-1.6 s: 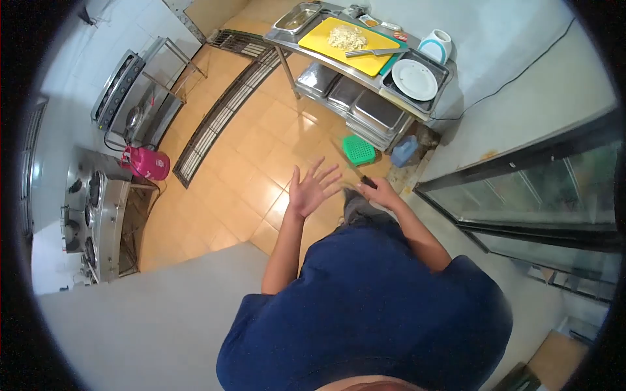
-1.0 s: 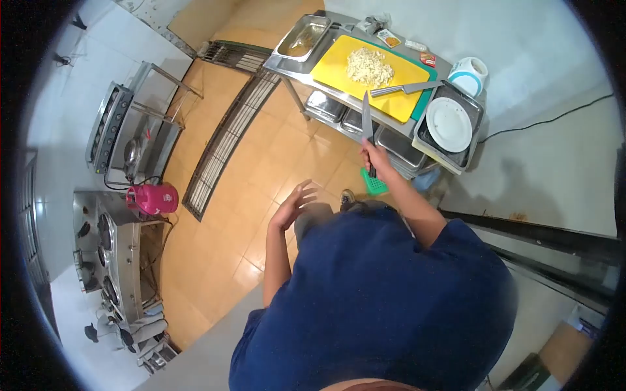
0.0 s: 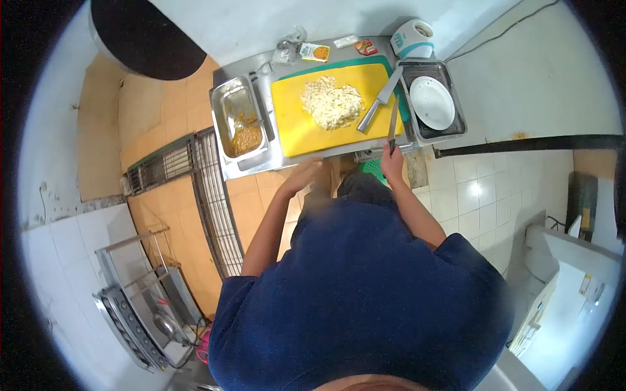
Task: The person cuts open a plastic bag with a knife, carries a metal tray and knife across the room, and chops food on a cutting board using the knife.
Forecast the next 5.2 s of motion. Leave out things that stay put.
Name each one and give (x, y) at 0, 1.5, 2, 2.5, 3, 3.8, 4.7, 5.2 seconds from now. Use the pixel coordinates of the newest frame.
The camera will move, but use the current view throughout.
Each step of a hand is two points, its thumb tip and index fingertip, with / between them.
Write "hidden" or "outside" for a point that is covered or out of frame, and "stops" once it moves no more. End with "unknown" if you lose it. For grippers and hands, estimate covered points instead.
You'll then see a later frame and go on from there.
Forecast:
black-handled knife: (393, 129) (373, 101) (364, 92) (373, 101) (342, 91) (326, 102) (378, 97) (385, 102)
all-steel chef's knife: (381, 98) (339, 84) (322, 76) (320, 71) (320, 89) (323, 94) (381, 100) (389, 106)
metal tray with white plate: (431, 102) (431, 102) (431, 102) (431, 102) (431, 102) (431, 102) (433, 102) (432, 116)
left hand: (320, 164)/(322, 161) (329, 111)/(322, 106) (318, 111)/(313, 111) (322, 104)/(318, 106) (324, 110)/(321, 112) (341, 113)/(328, 115) (382, 126)/(369, 117) (389, 136)/(377, 124)
right hand: (384, 142)/(386, 150) (380, 98)/(375, 114) (361, 110)/(359, 112) (364, 117)/(365, 118) (355, 115)/(361, 108) (338, 125)/(331, 124) (432, 135)/(433, 139) (436, 151)/(438, 150)

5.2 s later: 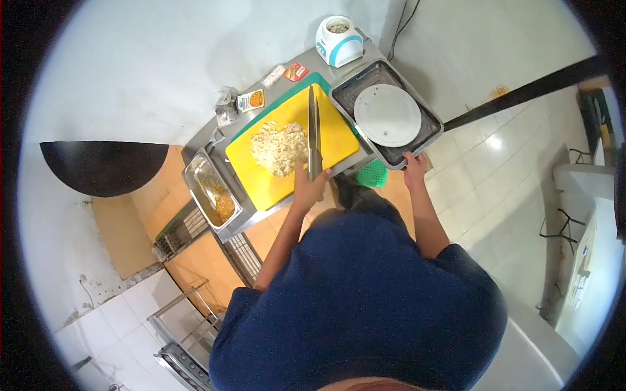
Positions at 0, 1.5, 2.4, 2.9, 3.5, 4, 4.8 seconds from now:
black-handled knife: (313, 137) (487, 200) (575, 198) (578, 226) (580, 262) (573, 292) (563, 321)
all-steel chef's knife: (317, 140) (487, 203) (575, 196) (578, 225) (580, 261) (574, 292) (564, 321)
metal tray with white plate: (386, 114) (505, 226) (568, 225) (568, 247) (569, 278) (565, 301) (557, 328)
left hand: (329, 171)/(314, 162) (480, 230)/(476, 215) (567, 207)/(570, 196) (572, 230)/(575, 223) (575, 261)/(578, 257) (572, 287)/(574, 286) (563, 317)/(565, 316)
right hand: (404, 151)/(407, 148) (498, 248)/(498, 244) (545, 248)/(546, 245) (547, 264)/(547, 262) (552, 286)/(552, 286) (550, 303)/(551, 303) (543, 330)/(544, 331)

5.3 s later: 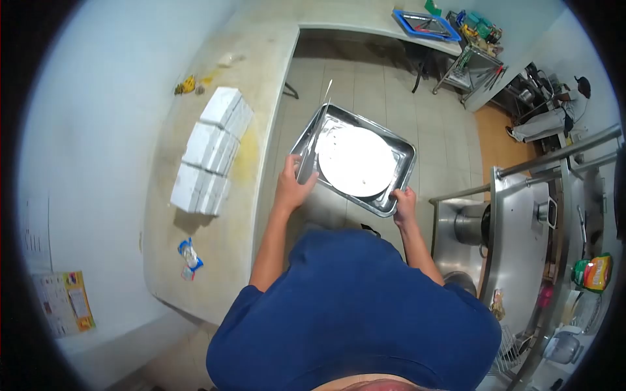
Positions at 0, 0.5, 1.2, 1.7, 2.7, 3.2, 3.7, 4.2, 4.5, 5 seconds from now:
black-handled knife: (315, 137) (316, 75) (352, 26) (346, 2) outside outside outside outside (367, 2) (359, 1)
all-steel chef's knife: (313, 137) (314, 74) (350, 26) (345, 2) outside outside outside outside (366, 1) (357, 0)
metal tray with white plate: (355, 160) (354, 96) (380, 34) (368, 9) outside outside outside (407, 12) (421, 18) (424, 24)
left hand: (316, 173)/(302, 159) (315, 102)/(305, 91) (352, 43)/(345, 36) (344, 14)/(338, 10) (351, 1)/outside outside outside (372, 6)/(364, 2) (372, 8)/(364, 5) (367, 10)/(358, 6)
right hand: (394, 192)/(392, 186) (386, 140)/(386, 134) (406, 66)/(406, 62) (390, 40)/(391, 38) (395, 29)/(395, 27) (394, 27)/(393, 25) (402, 22)/(400, 21) (434, 33)/(432, 31) (446, 39)/(445, 37) (449, 42)/(448, 43)

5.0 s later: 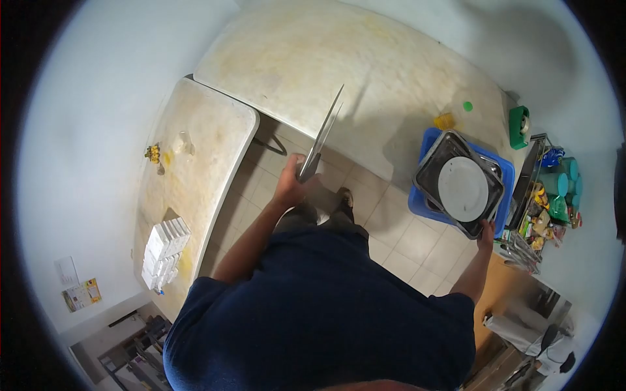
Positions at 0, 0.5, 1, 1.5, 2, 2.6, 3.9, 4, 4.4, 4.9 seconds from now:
black-handled knife: (321, 139) (316, 139) (308, 138) (293, 134) (273, 156) (211, 250) (164, 347) (158, 352) (196, 358) (198, 383)
all-steel chef's knife: (317, 138) (313, 139) (305, 138) (291, 133) (270, 155) (209, 252) (180, 355) (189, 360) (199, 382) (218, 387)
left hand: (318, 176)/(305, 162) (316, 176)/(304, 164) (311, 174)/(297, 162) (301, 170)/(287, 159) (279, 191)/(267, 181) (226, 271)/(219, 269) (190, 358)/(193, 357) (197, 363)/(199, 362) (205, 383)/(206, 381) (223, 389)/(226, 389)
right hand: (482, 219)/(485, 214) (490, 208)/(489, 219) (487, 215)/(487, 225) (464, 234)/(459, 233) (376, 220)/(376, 221) (222, 267)/(228, 268) (161, 342)/(164, 344) (158, 349)/(162, 349) (198, 357)/(196, 354) (195, 382)/(199, 379)

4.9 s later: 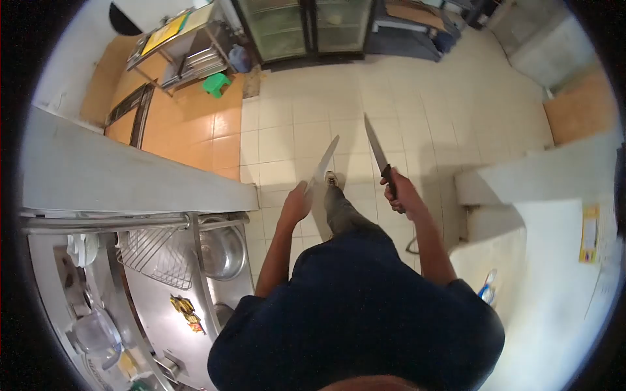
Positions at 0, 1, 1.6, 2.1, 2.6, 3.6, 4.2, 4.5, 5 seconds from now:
black-handled knife: (380, 158) (264, 58) (210, 64) (200, 62) (159, 52) (148, 60) (150, 34) (156, 39) (160, 27)
all-steel chef's knife: (324, 164) (246, 84) (202, 73) (163, 51) (156, 72) (136, 60) (142, 46) (138, 35) (144, 43)
left hand: (313, 190)/(307, 192) (243, 92)/(242, 100) (202, 85)/(200, 87) (163, 59)/(163, 63) (156, 78)/(156, 82) (134, 67)/(136, 69) (138, 52)/(139, 54) (133, 42)/(134, 44) (140, 46)/(141, 49)
right hand: (393, 169)/(385, 186) (269, 64)/(275, 69) (216, 61)/(216, 65) (209, 62)/(212, 59) (164, 53)/(166, 55) (148, 64)/(151, 65) (152, 35)/(154, 32) (154, 43)/(157, 44) (158, 29)/(162, 28)

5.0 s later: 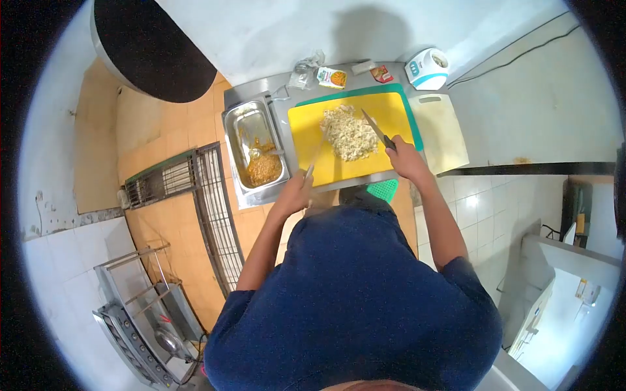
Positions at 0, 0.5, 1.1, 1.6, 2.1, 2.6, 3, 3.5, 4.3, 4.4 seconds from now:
black-handled knife: (379, 134) (374, 130) (375, 136) (377, 131) (387, 137) (384, 121) (387, 120) (376, 132) (386, 126) (392, 128)
all-steel chef's knife: (313, 161) (348, 138) (346, 142) (331, 134) (322, 139) (344, 150) (318, 140) (309, 138) (315, 132) (316, 131)
left hand: (311, 177)/(307, 177) (348, 156)/(341, 159) (348, 162)/(340, 164) (332, 160)/(325, 157) (319, 168)/(313, 163) (331, 162)/(340, 171) (319, 169)/(322, 170) (319, 161)/(311, 161) (330, 155)/(322, 150) (343, 144)/(336, 133)
right hand: (388, 149)/(394, 145) (388, 145)/(389, 148) (383, 153)/(383, 150) (384, 149)/(387, 150) (390, 153)/(395, 152) (393, 139)/(398, 136) (397, 135)/(401, 134) (379, 149)/(384, 148) (396, 140)/(398, 137) (401, 141)/(403, 138)

